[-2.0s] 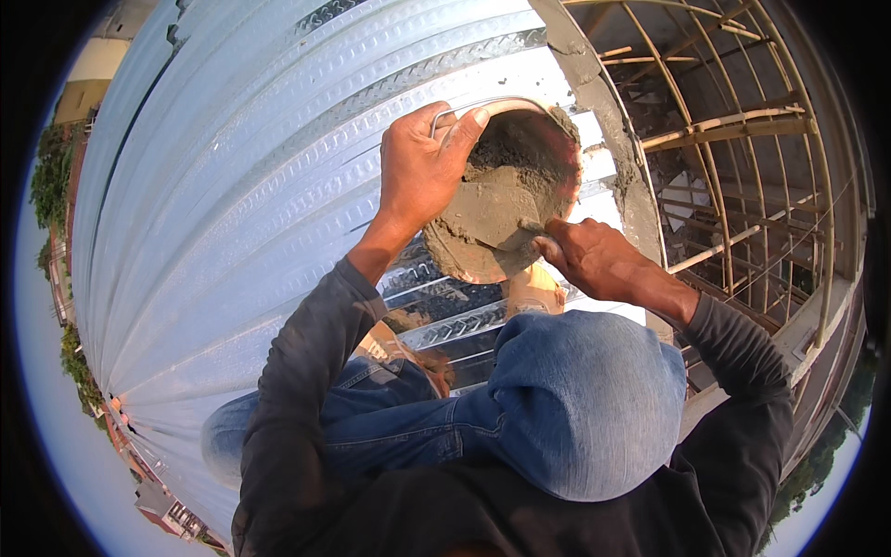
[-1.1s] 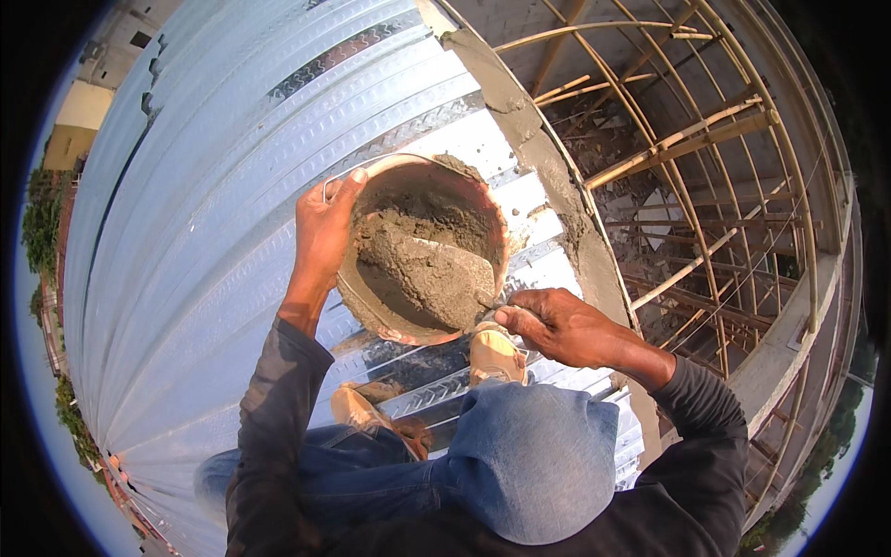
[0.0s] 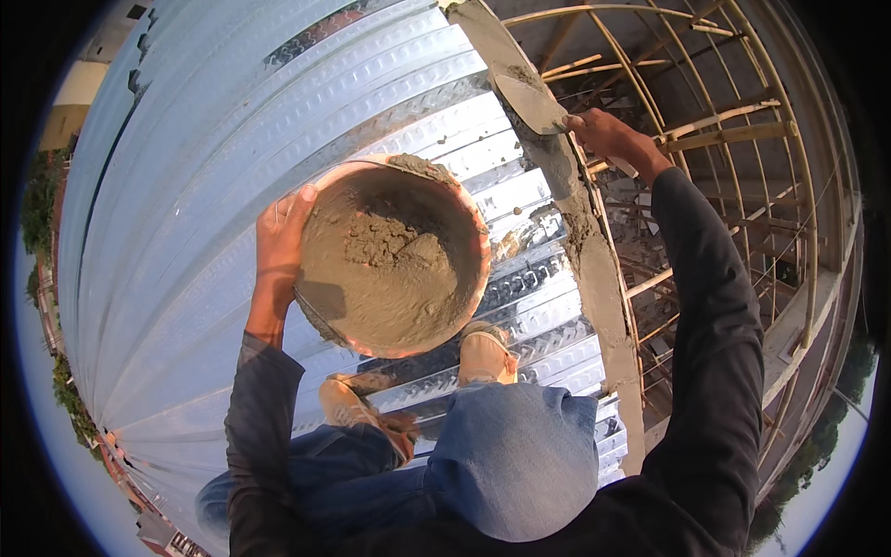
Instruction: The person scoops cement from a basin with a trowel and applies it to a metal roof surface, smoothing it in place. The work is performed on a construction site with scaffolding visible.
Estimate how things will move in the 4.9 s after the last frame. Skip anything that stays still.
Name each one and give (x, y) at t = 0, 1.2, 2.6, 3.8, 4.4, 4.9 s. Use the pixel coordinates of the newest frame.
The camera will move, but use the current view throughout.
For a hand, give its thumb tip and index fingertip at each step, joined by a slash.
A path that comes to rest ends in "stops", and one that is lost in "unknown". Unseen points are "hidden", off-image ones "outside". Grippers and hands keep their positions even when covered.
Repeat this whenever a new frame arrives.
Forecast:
orange mortar bucket: (393, 256) (375, 251) (328, 263) (322, 257) (318, 251) (332, 255)
pointed masonry trowel: (537, 106) (549, 113) (544, 140) (554, 125) (583, 232) (562, 264)
left hand: (308, 178)/(317, 203) (296, 184)/(302, 207) (248, 223)/(270, 220) (248, 214)/(268, 213) (249, 209)/(270, 207) (255, 206)/(269, 204)
right hand: (562, 117)/(581, 138) (576, 126)/(596, 129) (584, 152)/(591, 139) (582, 133)/(597, 134) (605, 271)/(619, 277) (595, 279)/(604, 312)

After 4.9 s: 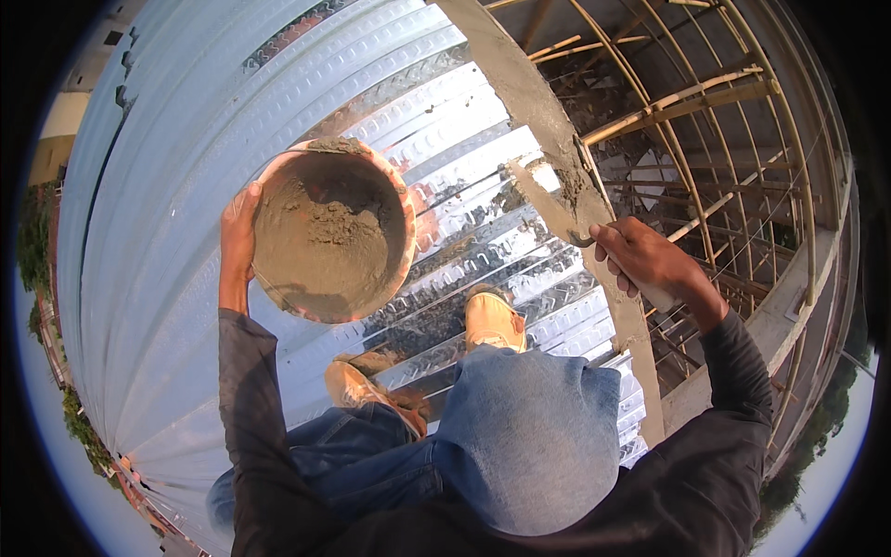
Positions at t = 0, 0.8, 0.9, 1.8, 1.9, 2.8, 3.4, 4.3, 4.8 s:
orange mortar bucket: (333, 231) (395, 233) (411, 241) (383, 220) (381, 223) (338, 223) (345, 235) (375, 233) (385, 242)
pointed masonry trowel: (561, 217) (511, 160) (472, 203) (517, 253) (565, 227) (573, 199) (593, 180) (601, 213) (555, 256)
left hand: (255, 186)/(268, 187) (362, 153)/(334, 195) (400, 152)/(369, 185) (329, 132)/(312, 168) (320, 137)/(309, 163) (287, 132)/(280, 154) (288, 150)/(273, 171) (343, 159)/(321, 179) (366, 169)/(344, 180)
right hand: (596, 228)/(608, 263) (569, 231)/(584, 204) (536, 243)/(550, 224) (558, 310)/(559, 309) (592, 300)/(594, 300) (582, 253)/(591, 246) (620, 215)/(627, 226) (622, 243)/(628, 246) (549, 306)/(546, 312)

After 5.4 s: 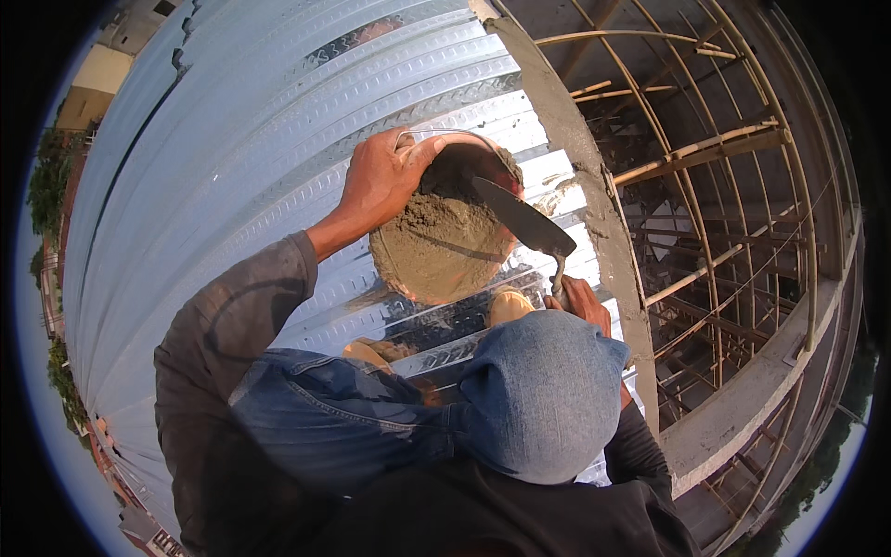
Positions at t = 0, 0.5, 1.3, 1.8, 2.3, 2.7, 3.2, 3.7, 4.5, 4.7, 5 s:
orange mortar bucket: (445, 219) (459, 234) (433, 214) (444, 197) (462, 202) (468, 213) (452, 210) (443, 203) (442, 187) (444, 181) (451, 194)
pointed masonry trowel: (535, 228) (487, 240) (456, 168) (467, 150) (498, 158) (506, 200) (530, 195) (536, 243) (476, 272) (479, 265) (544, 181)
left hand: (442, 145)/(411, 165) (462, 163)/(441, 170) (426, 132)/(413, 149) (435, 105)/(429, 120) (463, 115)/(448, 129) (483, 127)/(461, 139) (442, 128)/(433, 136) (423, 119)/(412, 133) (432, 115)/(421, 140) (429, 107)/(423, 134) (433, 113)/(427, 141)
right hand: (547, 302)/(560, 279) (516, 274)/(528, 267) (507, 215)/(499, 194) (510, 196)/(513, 192) (543, 210)/(542, 187) (540, 236)/(546, 228) (568, 275)/(584, 259) (569, 318)/(587, 295) (561, 280)/(544, 250) (556, 280)/(538, 249) (581, 250)/(589, 223)

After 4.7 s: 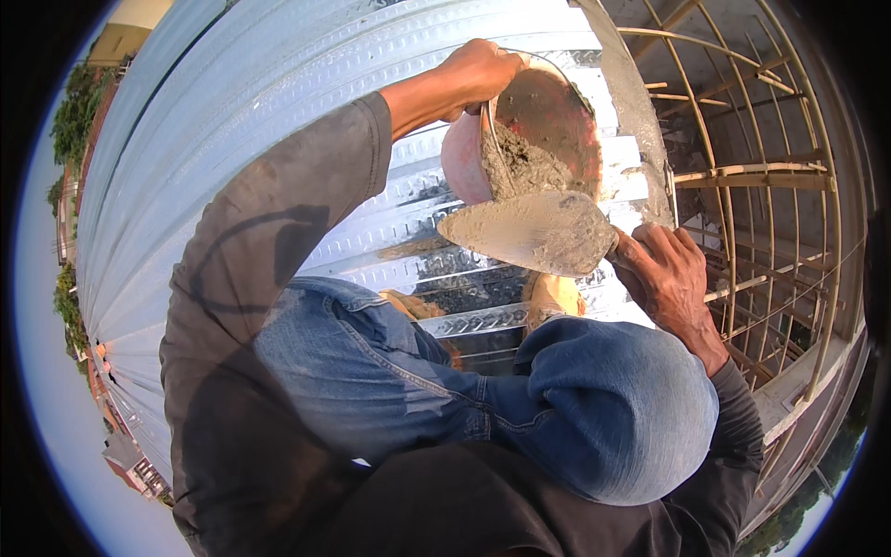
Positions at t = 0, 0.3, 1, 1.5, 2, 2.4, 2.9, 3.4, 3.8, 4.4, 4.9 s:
orange mortar bucket: (525, 139) (530, 154) (517, 168) (521, 176) (534, 192) (541, 204) (528, 180) (552, 207) (549, 195) (524, 179) (529, 180)
pointed masonry trowel: (546, 233) (625, 165) (517, 188) (552, 161) (521, 214) (568, 222) (535, 211) (545, 222) (534, 228) (679, 243) (678, 197)
left hand: (525, 61)/(511, 87) (529, 68)/(514, 95) (534, 84)/(513, 96) (540, 98)/(522, 102) (557, 117)/(535, 124) (573, 137)/(546, 143) (529, 87)/(519, 105) (582, 137)/(545, 148) (570, 118)/(546, 133) (520, 80)/(507, 100) (534, 84)/(515, 101)
right hand: (618, 266)/(611, 231) (648, 243)/(661, 218) (574, 236)/(574, 217) (582, 223)/(590, 214) (555, 246)/(567, 286) (590, 258)/(599, 264) (555, 264)/(563, 247) (574, 255)/(586, 263) (553, 267)/(552, 257) (669, 299)/(663, 309) (683, 242)/(684, 254)

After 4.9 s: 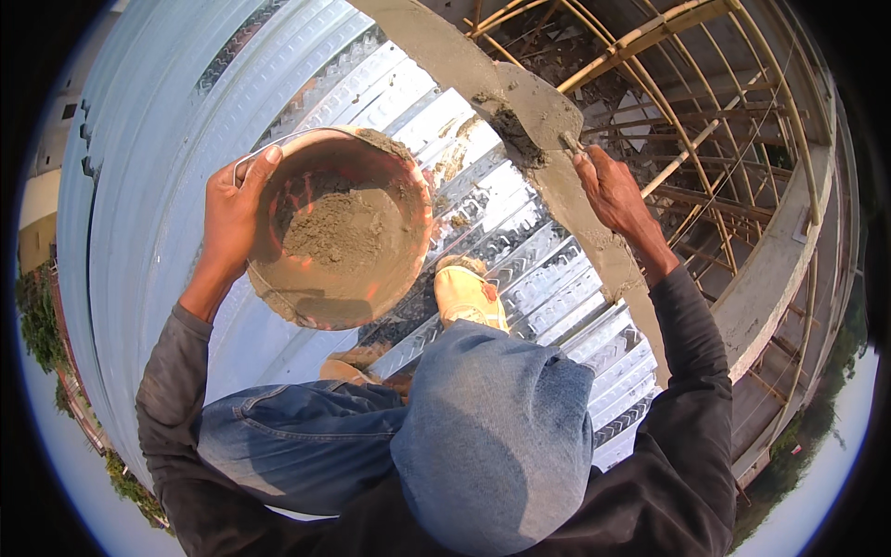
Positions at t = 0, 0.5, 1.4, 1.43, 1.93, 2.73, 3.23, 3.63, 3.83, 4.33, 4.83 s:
orange mortar bucket: (338, 228) (345, 219) (285, 251) (280, 253) (262, 263) (262, 256) (257, 254) (256, 254) (257, 255) (263, 245) (256, 254)
pointed masonry trowel: (546, 114) (532, 147) (542, 231) (530, 233) (517, 204) (566, 164) (575, 180) (535, 144) (538, 143) (563, 149) (523, 126)
left hand: (277, 147)/(287, 163) (284, 132)/(291, 150) (201, 212)/(227, 212) (199, 212)/(225, 212) (214, 245)/(222, 244) (218, 226)/(222, 224) (218, 223)/(220, 225) stops
right hand: (575, 161)/(587, 170) (560, 171)/(582, 179) (586, 278)/(600, 267) (571, 281)/(585, 269) (551, 263)/(561, 241) (589, 208)/(603, 208) (595, 221)/(610, 221) (556, 175)/(572, 183) (556, 175)/(571, 190) (579, 182)/(590, 207) (560, 130)/(579, 140)

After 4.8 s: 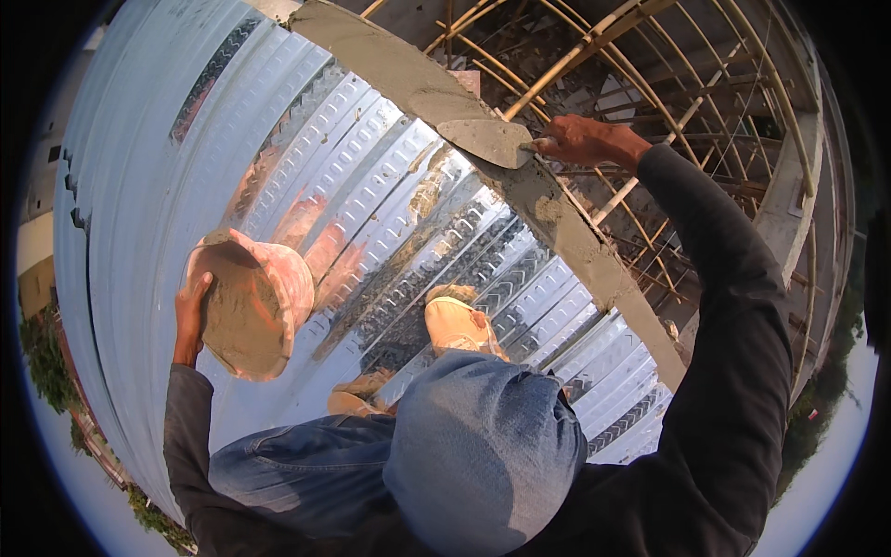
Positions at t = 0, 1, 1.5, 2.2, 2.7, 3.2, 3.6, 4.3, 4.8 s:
orange mortar bucket: (249, 302) (240, 299) (244, 300) (246, 310) (251, 310) (260, 307) (261, 302) (266, 294) (266, 306)
pointed masonry trowel: (494, 142) (589, 262) (560, 224) (488, 141) (449, 99) (393, 53) (355, 40) outside (478, 120)
left hand: (208, 275)/(212, 274) (204, 272)/(208, 271) (205, 269)/(207, 268) (207, 271)/(209, 272) (206, 272)/(198, 277) (206, 267)/(196, 283) (208, 262)/(199, 279) (212, 255)/(201, 273) (207, 269)/(195, 291)
right hand: (533, 143)/(554, 149) (622, 285)/(633, 283) (601, 247)/(613, 236) (525, 160)/(545, 162) (481, 111)/(504, 115) (425, 60)/(450, 57) (383, 43)/(409, 45) (388, 14)/(419, 17) (516, 132)/(536, 134)

